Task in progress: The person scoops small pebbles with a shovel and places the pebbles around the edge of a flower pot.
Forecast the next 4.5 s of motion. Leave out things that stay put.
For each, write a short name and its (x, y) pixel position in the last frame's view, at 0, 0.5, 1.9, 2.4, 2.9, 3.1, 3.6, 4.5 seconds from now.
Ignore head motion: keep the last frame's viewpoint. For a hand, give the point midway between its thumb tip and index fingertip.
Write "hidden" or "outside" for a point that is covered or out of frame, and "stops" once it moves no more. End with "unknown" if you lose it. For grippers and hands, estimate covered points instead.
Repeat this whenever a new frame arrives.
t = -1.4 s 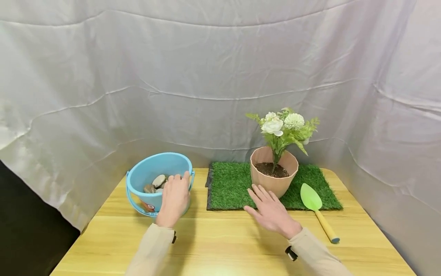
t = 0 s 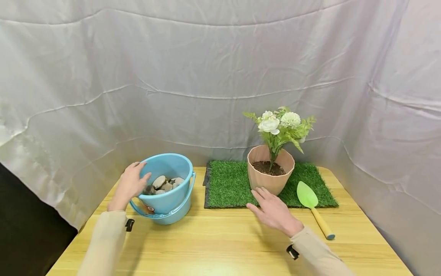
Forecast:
blue plastic bucket of pebbles: (164, 189) (163, 188) (188, 206) (202, 209) (220, 210) (227, 210) (235, 210) (240, 211)
left hand: (149, 167) (139, 169) (164, 188) (182, 192) (200, 192) (207, 190) (211, 188) (213, 183)
right hand: (252, 197) (255, 198) (262, 201) (268, 202) (277, 207) (287, 208) (312, 217) (321, 211)

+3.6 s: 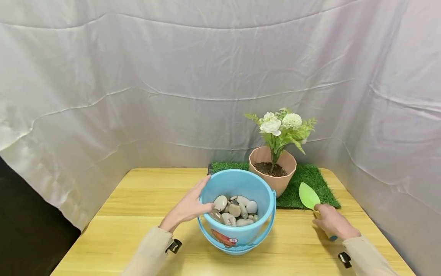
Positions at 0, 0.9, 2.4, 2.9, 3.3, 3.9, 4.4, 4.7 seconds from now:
green shovel with yellow handle: (316, 208) (318, 209) (323, 187) (297, 180) (283, 178) (264, 185) (262, 188) (261, 189)
right hand: (314, 217) (323, 212) (333, 194) (306, 186) (292, 183) (272, 189) (269, 192) (268, 194)

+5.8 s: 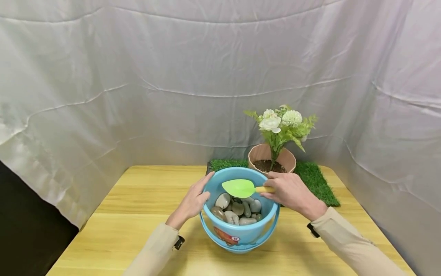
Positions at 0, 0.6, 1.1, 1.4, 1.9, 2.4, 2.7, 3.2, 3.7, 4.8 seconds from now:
green shovel with yellow handle: (256, 189) (256, 189) (254, 191) (254, 193) (256, 198) (251, 198) (246, 196) (246, 193) (251, 185) (252, 185)
light grey oval pebble: (223, 201) (223, 201) (223, 201) (223, 201) (223, 201) (223, 201) (222, 201) (221, 196) (224, 185) (226, 182)
right hand: (265, 196) (266, 196) (263, 196) (264, 197) (263, 201) (257, 200) (249, 197) (251, 195) (258, 189) (266, 190)

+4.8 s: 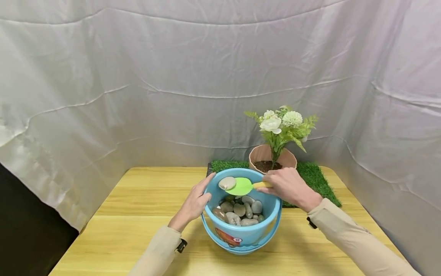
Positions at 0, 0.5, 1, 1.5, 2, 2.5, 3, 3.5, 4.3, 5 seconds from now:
green shovel with yellow handle: (254, 186) (254, 185) (254, 185) (261, 179) (267, 168) (278, 163) stops
light grey oval pebble: (227, 183) (227, 182) (227, 182) (232, 175) (241, 161) (254, 154) (263, 159) (262, 161) (263, 162) (265, 166)
right hand: (267, 190) (269, 191) (269, 191) (274, 186) (284, 174) (289, 170) stops

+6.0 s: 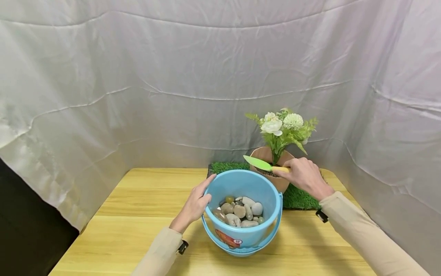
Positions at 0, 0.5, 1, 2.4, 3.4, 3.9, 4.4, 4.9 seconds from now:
green shovel with yellow handle: (273, 169) (266, 171) (263, 182) (249, 206) (247, 192) (250, 190) (250, 189) (253, 187)
brown oval pebble: (220, 216) (220, 216) (220, 216) (220, 216) (219, 195) (222, 190) (221, 187) (224, 184)
right hand: (282, 176) (279, 178) (271, 186) (257, 207) (256, 194) (260, 193) (258, 191) (261, 189)

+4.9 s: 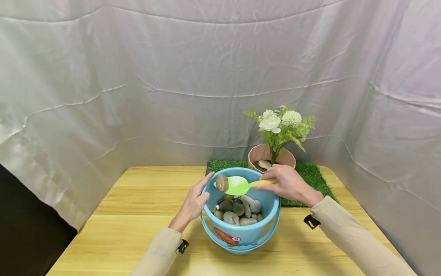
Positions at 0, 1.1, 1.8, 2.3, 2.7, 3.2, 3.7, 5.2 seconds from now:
green shovel with yellow handle: (251, 185) (266, 174) (277, 167) (285, 163) (287, 163) (282, 167) (279, 166) (284, 163)
brown oval pebble: (222, 182) (238, 168) (249, 159) (259, 154) (263, 155) (259, 161) (257, 163) hidden
right hand: (259, 187) (275, 176) (284, 170) (292, 166) (295, 168) (288, 172) (286, 170) (289, 168)

